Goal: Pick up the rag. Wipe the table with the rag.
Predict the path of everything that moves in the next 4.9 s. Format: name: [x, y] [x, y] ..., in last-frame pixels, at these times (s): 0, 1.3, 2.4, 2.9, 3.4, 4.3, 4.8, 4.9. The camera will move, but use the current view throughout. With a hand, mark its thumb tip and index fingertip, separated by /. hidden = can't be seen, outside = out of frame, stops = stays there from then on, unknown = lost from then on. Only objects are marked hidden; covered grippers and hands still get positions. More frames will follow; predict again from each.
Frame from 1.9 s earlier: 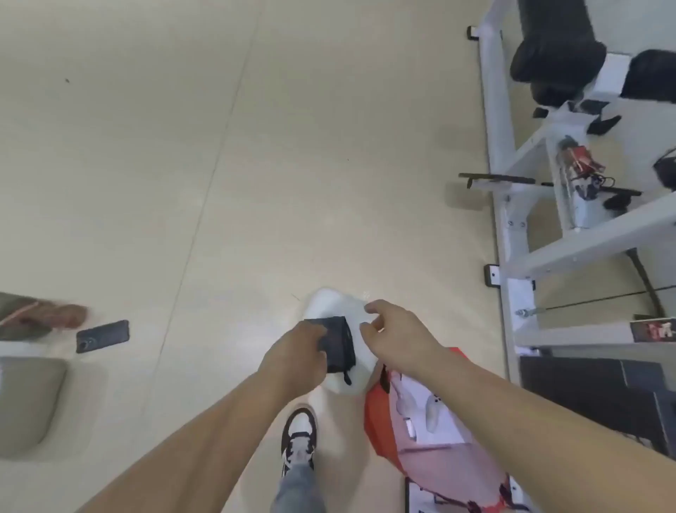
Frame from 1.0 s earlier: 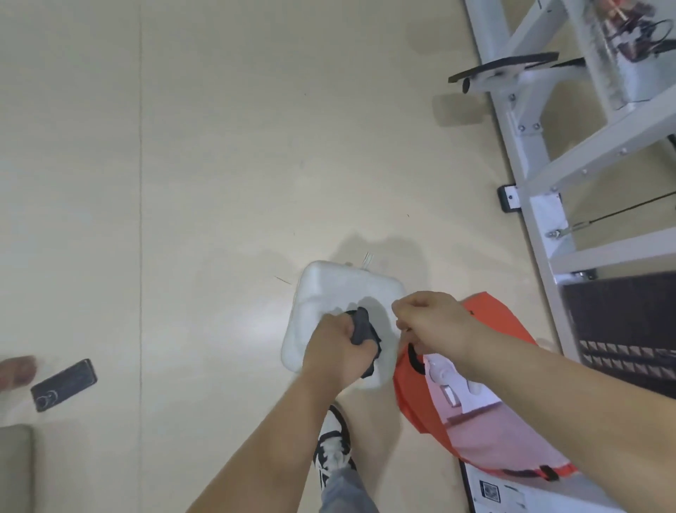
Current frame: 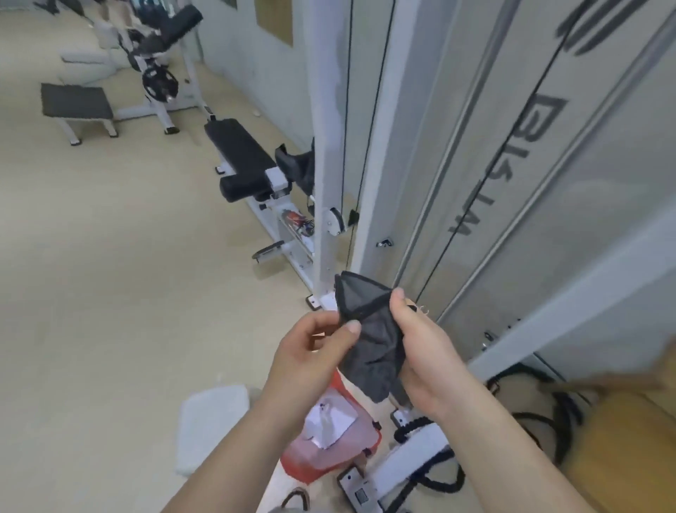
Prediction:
dark gray and green rag: [371, 336] outside outside outside outside outside outside outside
left hand: [356, 324]/[349, 321] outside outside outside outside outside outside outside
right hand: [394, 291]/[368, 300] outside outside outside outside outside outside outside

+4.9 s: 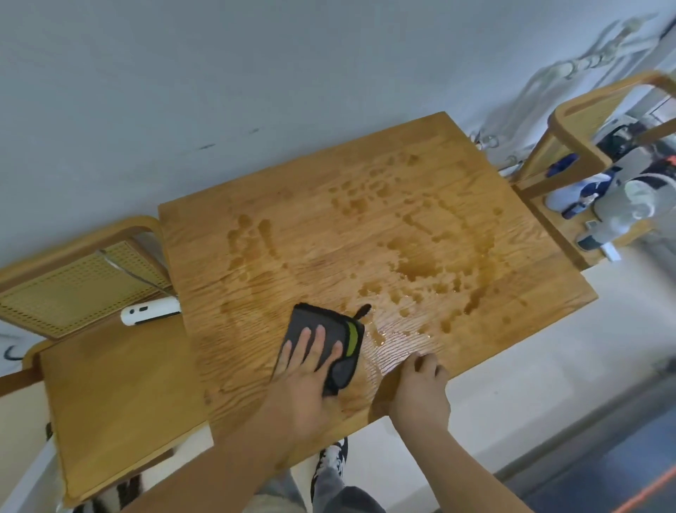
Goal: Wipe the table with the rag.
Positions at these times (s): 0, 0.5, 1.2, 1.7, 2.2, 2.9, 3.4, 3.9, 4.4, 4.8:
dark gray and green rag: [320, 347] [376, 327] [294, 341] [290, 387] [277, 374] [289, 301] [255, 307] [236, 296] [236, 235] [227, 272]
left hand: [338, 395]/[339, 344] [373, 367]/[396, 324] [316, 386]/[308, 333] [301, 442]/[305, 383] [285, 418]/[285, 360] [194, 358]/[205, 319] [192, 296]/[182, 251] [185, 301]/[184, 251] [187, 288]/[187, 253] [191, 290]/[174, 225]
right hand: [387, 403]/[417, 356] [391, 399]/[419, 350] [389, 402]/[420, 351] [375, 395]/[386, 354] [307, 390]/[305, 352] [258, 322]/[278, 291] [215, 329]/[248, 302] [204, 327]/[225, 298] [213, 252]/[223, 228] [201, 296]/[214, 272]

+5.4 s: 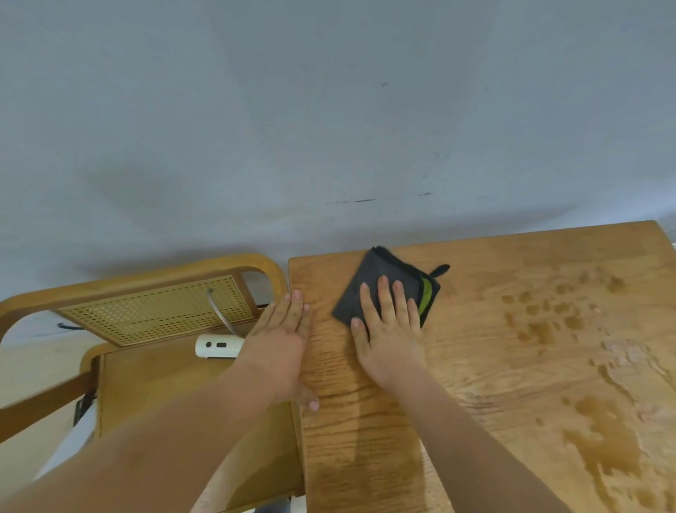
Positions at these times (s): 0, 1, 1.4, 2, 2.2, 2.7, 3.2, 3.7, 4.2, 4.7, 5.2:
dark gray and green rag: [387, 293] [362, 339] [373, 259] [337, 333] [321, 274] [394, 473] [411, 445] [403, 444] outside outside outside
left hand: [324, 399]/[309, 295] [325, 392]/[304, 291] [322, 393]/[305, 292] [277, 381]/[289, 329] [265, 380]/[269, 326] [327, 468]/[339, 406] [328, 512]/[344, 448] [387, 473]/[413, 429] outside outside outside
right hand: [358, 317]/[368, 283] [348, 376]/[340, 340] [345, 276]/[354, 247] [308, 360]/[312, 320] [290, 300]/[297, 266] outside/[374, 467] [368, 470]/[392, 427] outside outside outside outside

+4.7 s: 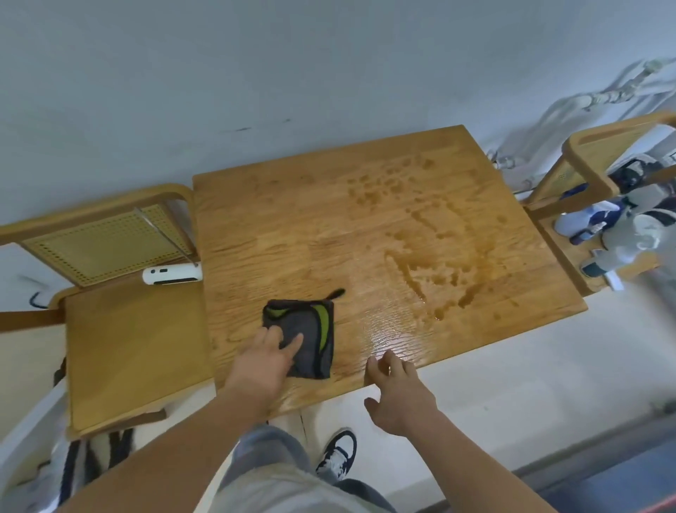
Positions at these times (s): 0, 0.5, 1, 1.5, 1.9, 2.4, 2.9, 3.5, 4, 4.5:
dark gray and green rag: [299, 337] [260, 332] [246, 317] [287, 303] [365, 302] [393, 308] [411, 303] [432, 305] [467, 299] [489, 283]
left hand: [287, 362]/[299, 328] [253, 360]/[260, 322] [241, 348]/[251, 308] [294, 331]/[297, 296] [372, 328]/[367, 305] [406, 323]/[396, 305] [425, 327]/[417, 309] [450, 327]/[439, 310] [487, 323]/[477, 309] [507, 299]/[496, 285]
right hand: [366, 394]/[370, 354] [366, 387]/[370, 359] [349, 360]/[346, 357] [406, 324]/[404, 324] [483, 308]/[482, 293] [523, 313]/[545, 275] [536, 295]/[539, 264] [549, 291]/[544, 270] [560, 277]/[553, 272] [568, 275]/[541, 267]

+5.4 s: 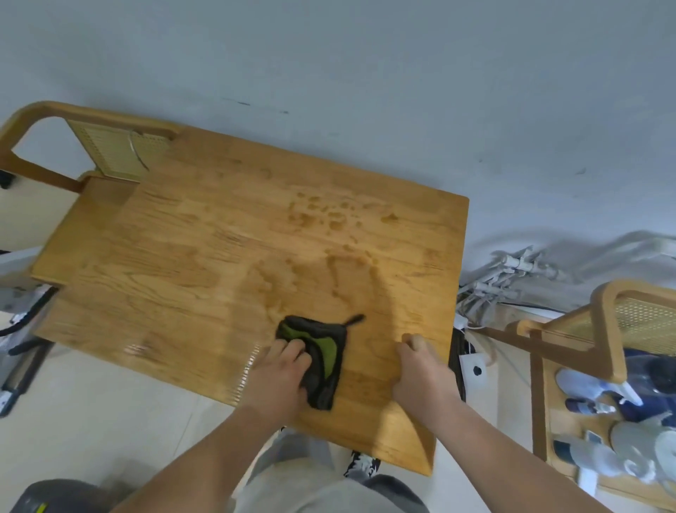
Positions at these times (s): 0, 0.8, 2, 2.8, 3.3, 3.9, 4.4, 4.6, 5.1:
dark gray and green rag: [309, 358] [293, 306] [367, 266] [399, 291] [391, 231] [442, 213] [428, 245] [402, 235] [392, 226]
left hand: [299, 396]/[303, 375] [286, 327]/[305, 297] [371, 288]/[377, 260] [379, 309]/[399, 283] [382, 247]/[403, 221] [432, 233]/[455, 208] [412, 268]/[434, 240] [375, 252]/[398, 231] [375, 246]/[389, 220]
right hand: [403, 376]/[397, 345] [323, 356]/[331, 313] [439, 341]/[436, 326] [450, 310]/[449, 284] [435, 294]/[464, 238] [439, 296]/[458, 251] [436, 285]/[456, 240] [437, 290]/[465, 236] [436, 293]/[464, 237]

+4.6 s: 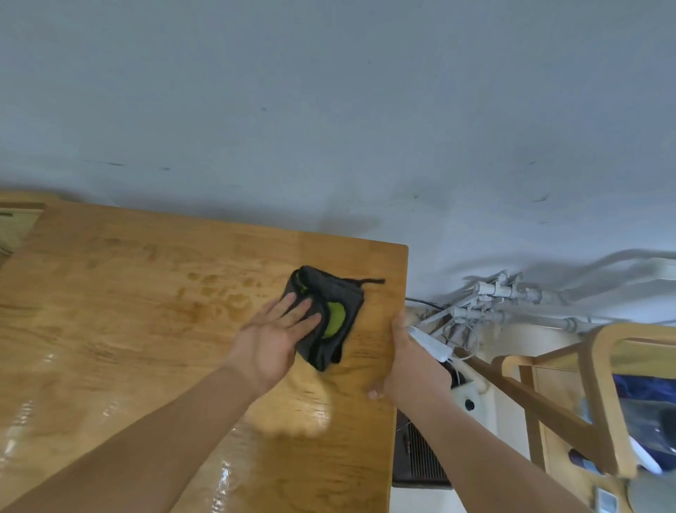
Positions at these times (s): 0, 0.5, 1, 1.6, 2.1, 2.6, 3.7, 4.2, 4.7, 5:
dark gray and green rag: [322, 315] [305, 306] [286, 329] [234, 248] [191, 270] [146, 280] [90, 315] [126, 247] [82, 261] [113, 307]
left hand: [288, 345]/[315, 313] [285, 339]/[302, 299] [266, 352]/[285, 317] [219, 271]/[234, 239] [181, 295]/[195, 267] [134, 326]/[147, 293] [62, 362]/[73, 337] [108, 282]/[116, 265] [86, 294]/[86, 282] [102, 349]/[114, 316]
right hand: [370, 394]/[401, 308] [370, 396]/[401, 309] [341, 377]/[351, 316] [246, 356]/[296, 284] [250, 359]/[299, 289] [250, 360]/[295, 289] [129, 336]/[143, 265] [132, 333]/[145, 270] [138, 334]/[147, 269] [137, 341]/[136, 276]

